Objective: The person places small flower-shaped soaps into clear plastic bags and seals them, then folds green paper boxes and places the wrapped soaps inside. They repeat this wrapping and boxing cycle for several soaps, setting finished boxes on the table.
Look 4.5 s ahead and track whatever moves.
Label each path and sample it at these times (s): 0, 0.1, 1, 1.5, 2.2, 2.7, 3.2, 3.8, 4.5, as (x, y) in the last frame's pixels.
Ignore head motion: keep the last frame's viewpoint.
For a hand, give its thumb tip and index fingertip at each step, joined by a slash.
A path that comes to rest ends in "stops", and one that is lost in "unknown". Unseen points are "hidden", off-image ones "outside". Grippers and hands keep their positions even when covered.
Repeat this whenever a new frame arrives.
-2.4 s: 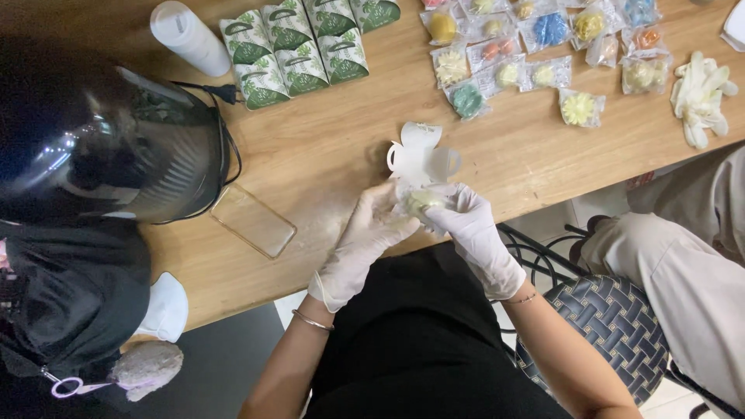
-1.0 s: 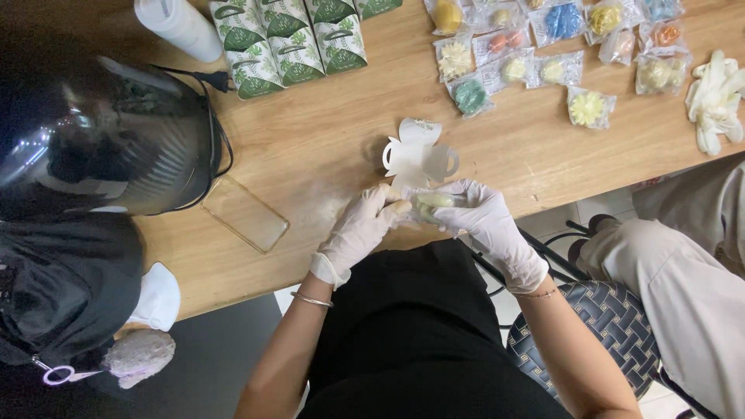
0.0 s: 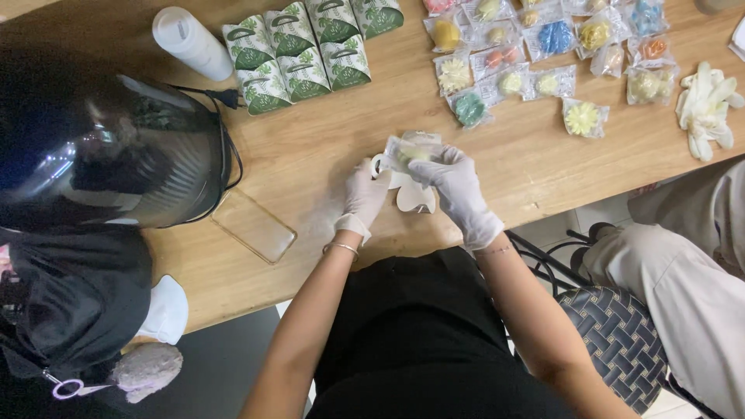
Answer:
green leaf-print paper box: (410, 180) (399, 181) (397, 186) (398, 186) (404, 184) (403, 180) (384, 185) (373, 197) (379, 194)
small pale soap in clear bag: (411, 155) (406, 171) (399, 184) (407, 186) hidden hidden hidden hidden hidden
left hand: (388, 171)/(378, 167) (373, 178)/(367, 177) (394, 204)/(378, 171) (404, 203)/(402, 174) (407, 193)/(400, 165) (407, 193)/(400, 164) (367, 210)/(349, 188) (370, 200)/(365, 183) (375, 199)/(370, 192)
right hand: (414, 167)/(416, 152) (404, 179)/(411, 163) (400, 191)/(407, 172) (397, 195)/(414, 171) (422, 188)/(422, 180) (397, 195)/(407, 188) (401, 190)/(399, 182) (382, 192)/(389, 194) (388, 196)/(395, 182)

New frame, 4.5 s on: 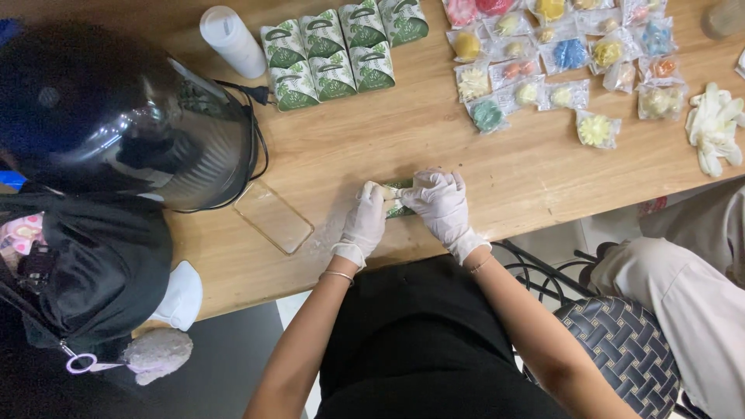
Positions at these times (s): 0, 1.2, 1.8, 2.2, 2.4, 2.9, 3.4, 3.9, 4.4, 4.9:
green leaf-print paper box: (398, 198) (395, 198) (406, 179) (408, 64) (393, 58) (411, 74) stops
left hand: (393, 203)/(388, 196) (388, 208)/(382, 185) (376, 223)/(377, 220) (356, 248)/(354, 243) (355, 249)/(352, 243) (358, 210)/(358, 186) unknown
right hand: (405, 200)/(412, 188) (391, 206)/(391, 193) (414, 177)/(411, 172) (415, 60)/(415, 51) (397, 54)/(399, 48) (515, 70)/(514, 53) unknown

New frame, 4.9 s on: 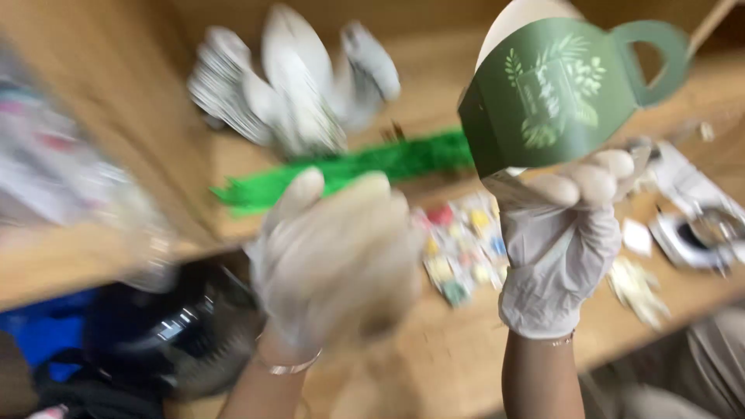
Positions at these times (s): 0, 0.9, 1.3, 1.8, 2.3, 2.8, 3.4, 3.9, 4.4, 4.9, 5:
green leaf-print paper box: (541, 105) (427, 305) stops
yellow flower soap in clear bag: (546, 277) (546, 277) (538, 275) (545, 285) (455, 311) (418, 329) (428, 333) (425, 331) (433, 330) (433, 318) (434, 321)
left hand: (376, 224)/(373, 206) (397, 405)/(376, 365) (403, 415)/(381, 389) (416, 400)/(394, 383) (455, 346)/(426, 309) (399, 317)/(410, 315) (404, 321)/(399, 326) (435, 342)/(415, 317) (436, 341)/(424, 317) (434, 329)/(427, 310) (428, 332)/(423, 312)
right hand: (600, 185)/(609, 164) (452, 362)/(443, 344) (541, 275)/(539, 257) (532, 288)/(548, 280) (450, 315)/(455, 303) (423, 318)/(418, 311) (426, 327)/(428, 316) (431, 322)/(429, 316) (453, 316)/(441, 319) (456, 309)/(447, 314) (458, 310)/(453, 317)

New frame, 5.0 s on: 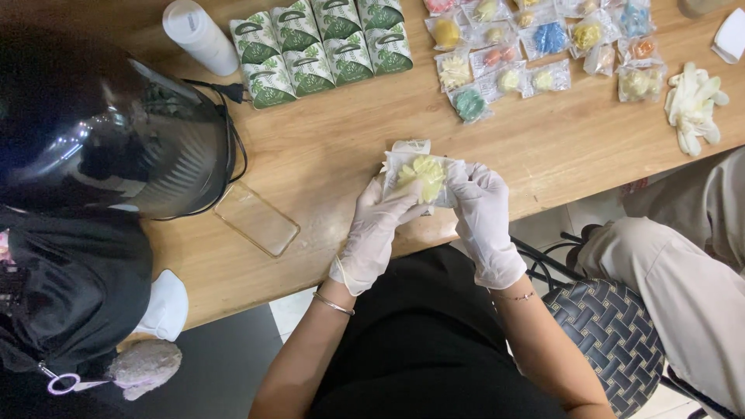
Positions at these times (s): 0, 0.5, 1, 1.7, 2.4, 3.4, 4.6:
green leaf-print paper box: (410, 156) (410, 156) (410, 156) (410, 156) (411, 181) (404, 187) (408, 182)
yellow flower soap in clear bag: (421, 178) (413, 180) (404, 176) (434, 170) (425, 191) (409, 192) hidden
left hand: (411, 196)/(409, 167) (405, 193)/(403, 171) (396, 187)/(395, 166) (411, 186)/(400, 159) (394, 192)/(370, 161) (406, 203)/(385, 170) (400, 201)/(399, 171)
right hand: (455, 168)/(446, 174) (454, 164)/(450, 149) (437, 176)/(435, 177) (447, 161)/(452, 150) (431, 182)/(435, 179) (413, 181)/(415, 174) (412, 187)/(416, 184)

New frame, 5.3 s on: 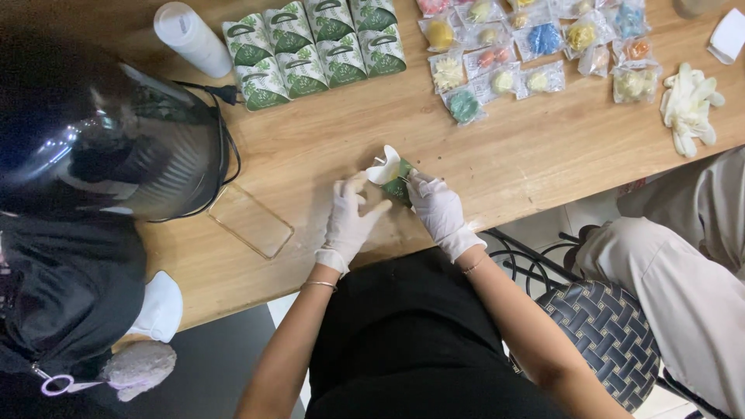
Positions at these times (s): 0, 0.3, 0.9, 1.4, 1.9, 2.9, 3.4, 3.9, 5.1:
green leaf-print paper box: (396, 178) (379, 186) (384, 191) (387, 194) (384, 191) (387, 187) (380, 188) (371, 195) (283, 151)
left hand: (392, 210)/(365, 172) (368, 188)/(356, 159) (382, 191)/(383, 184) (379, 193)/(381, 187) (380, 192)/(378, 185) (379, 193)/(379, 183) (368, 188)/(368, 176) (371, 193)/(373, 187) (291, 269)/(293, 263)
right hand: (411, 187)/(408, 179) (397, 189)/(393, 179) (413, 186)/(412, 184) (398, 195)/(395, 180) (399, 197)/(400, 174) (391, 203)/(399, 164) (380, 192)/(379, 187) (386, 212)/(382, 193) (286, 145)/(291, 141)

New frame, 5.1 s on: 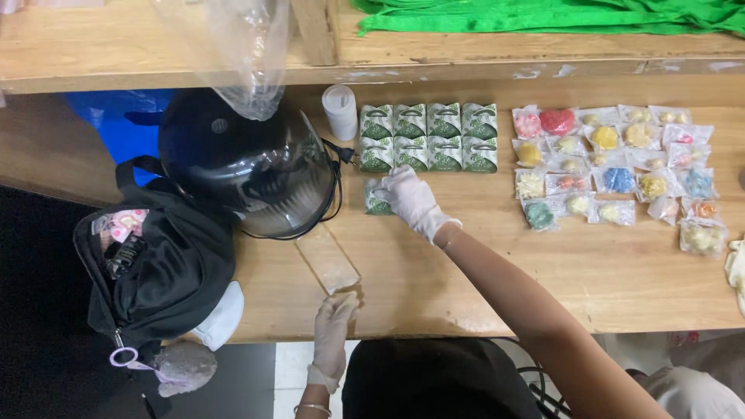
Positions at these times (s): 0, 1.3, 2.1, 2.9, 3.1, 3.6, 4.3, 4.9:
green leaf-print paper box: (380, 197) hidden hidden hidden (401, 183) stops
green leaf-print paper box: hidden hidden outside outside (685, 184) (454, 257) stops
teal flower soap in clear bag: (538, 214) (538, 214) (538, 214) (538, 214) (538, 214) (538, 214) (518, 211) (524, 224)
left hand: (353, 301)/(355, 296) (567, 208)/(602, 145) outside outside (571, 274)/(593, 231) (431, 301)/(430, 278) (435, 332)/(427, 307) (455, 305)/(447, 292)
right hand: (378, 194)/(383, 192) (705, 116)/(676, 77) outside outside (673, 294)/(682, 289) (458, 302)/(462, 302) (515, 207)/(534, 204) (521, 219)/(532, 217)

